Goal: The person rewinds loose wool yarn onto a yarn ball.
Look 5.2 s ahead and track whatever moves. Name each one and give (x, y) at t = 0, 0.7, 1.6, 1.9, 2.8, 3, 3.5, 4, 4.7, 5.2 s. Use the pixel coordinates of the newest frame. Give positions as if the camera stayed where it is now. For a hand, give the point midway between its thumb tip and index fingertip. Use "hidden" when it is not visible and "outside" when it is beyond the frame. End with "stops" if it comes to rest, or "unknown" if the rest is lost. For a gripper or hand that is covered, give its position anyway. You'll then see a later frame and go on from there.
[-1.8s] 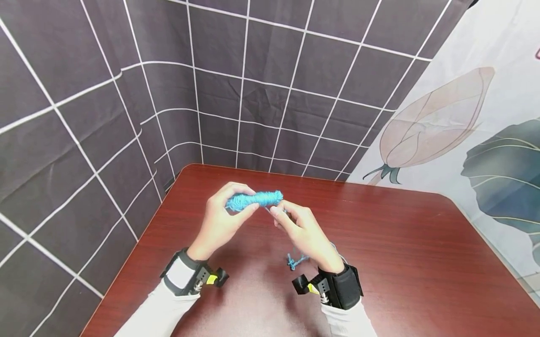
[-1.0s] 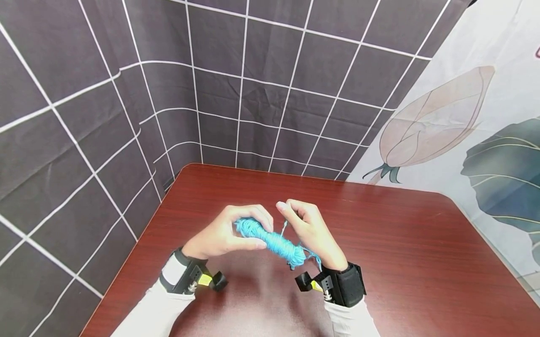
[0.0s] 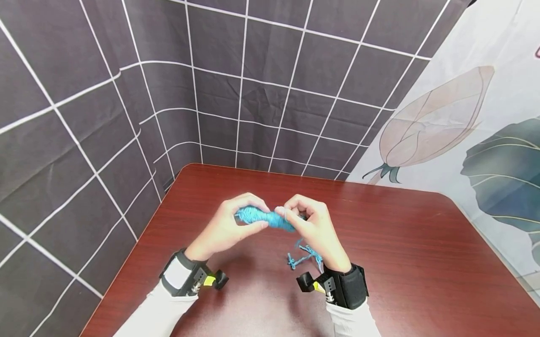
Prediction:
blue yarn skein: (266, 219) (257, 197) (270, 229) (264, 207) (265, 222) (262, 211) (254, 205) (265, 226) (253, 202) (266, 227)
left hand: (270, 218) (255, 198) (269, 228) (262, 210) (265, 222) (261, 214) (261, 208) (266, 228) (259, 204) (270, 230)
right hand: (283, 216) (273, 224) (280, 216) (272, 221) (287, 209) (283, 212) (275, 220) (285, 216) (276, 220) (284, 214)

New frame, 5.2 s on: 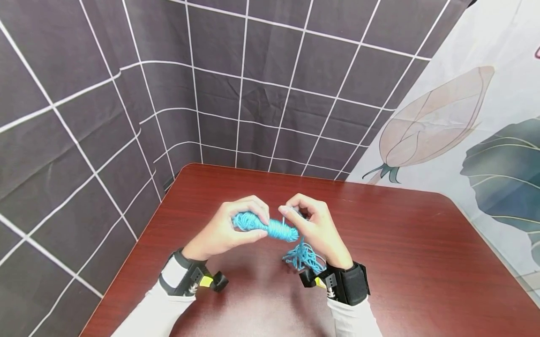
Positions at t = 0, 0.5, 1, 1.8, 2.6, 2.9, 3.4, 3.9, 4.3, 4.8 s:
blue yarn skein: (266, 227) (253, 198) (263, 219) (255, 199) (273, 230) (261, 201) (263, 212) (273, 231) (254, 197) (270, 227)
left hand: (270, 230) (256, 201) (270, 220) (259, 201) (272, 228) (259, 205) (267, 213) (271, 227) (256, 200) (274, 227)
right hand: (284, 214) (273, 220) (283, 214) (267, 222) (277, 220) (268, 224) (275, 221) (282, 214) (269, 224) (281, 218)

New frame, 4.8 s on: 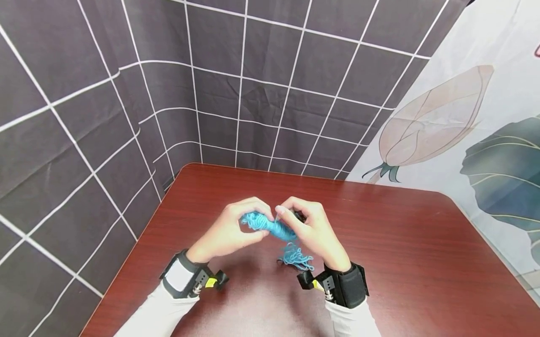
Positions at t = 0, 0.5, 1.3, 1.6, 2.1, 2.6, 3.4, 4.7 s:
blue yarn skein: (270, 227) (257, 199) (268, 220) (269, 226) (251, 196) (269, 222) (258, 199) (255, 198)
left hand: (273, 226) (256, 201) (273, 221) (272, 226) (253, 197) (273, 222) (257, 203) (256, 202)
right hand: (280, 217) (279, 220) (277, 216) (281, 214) (268, 226) (277, 220) (273, 225) (277, 221)

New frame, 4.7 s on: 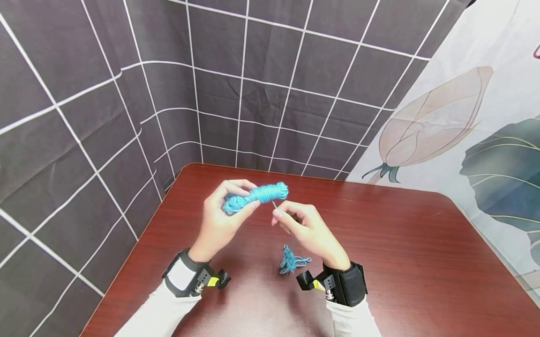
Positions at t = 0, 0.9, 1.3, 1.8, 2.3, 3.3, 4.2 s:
blue yarn skein: (256, 198) (263, 206) (253, 198) (270, 229) (253, 196) (266, 219) (269, 225)
left hand: (257, 201) (259, 210) (256, 202) (269, 230) (252, 199) (262, 220) (267, 221)

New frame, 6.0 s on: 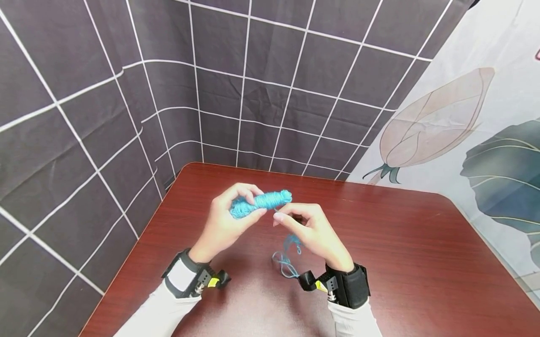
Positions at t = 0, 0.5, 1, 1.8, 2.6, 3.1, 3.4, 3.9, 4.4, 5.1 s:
blue yarn skein: (261, 203) (273, 235) (258, 198) (266, 215) (273, 241) (260, 202) (267, 225) (265, 211) (267, 220) (261, 201)
left hand: (262, 209) (270, 239) (258, 207) (261, 221) (269, 242) (259, 210) (266, 230) (260, 219) (267, 226) (257, 211)

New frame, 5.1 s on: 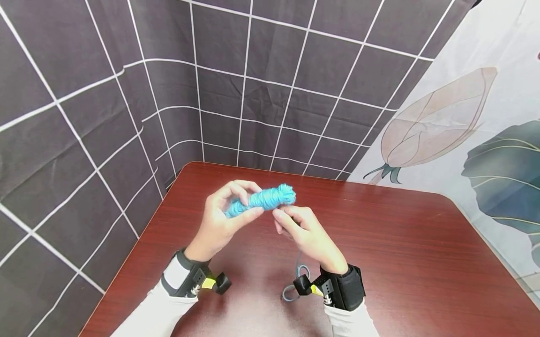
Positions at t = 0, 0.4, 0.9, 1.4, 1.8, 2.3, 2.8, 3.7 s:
blue yarn skein: (262, 200) (266, 216) (269, 233) (260, 202) (272, 234) (270, 211) (261, 208) (257, 197)
left hand: (257, 210) (267, 222) (265, 237) (262, 210) (272, 236) (265, 220) (269, 210) (260, 199)

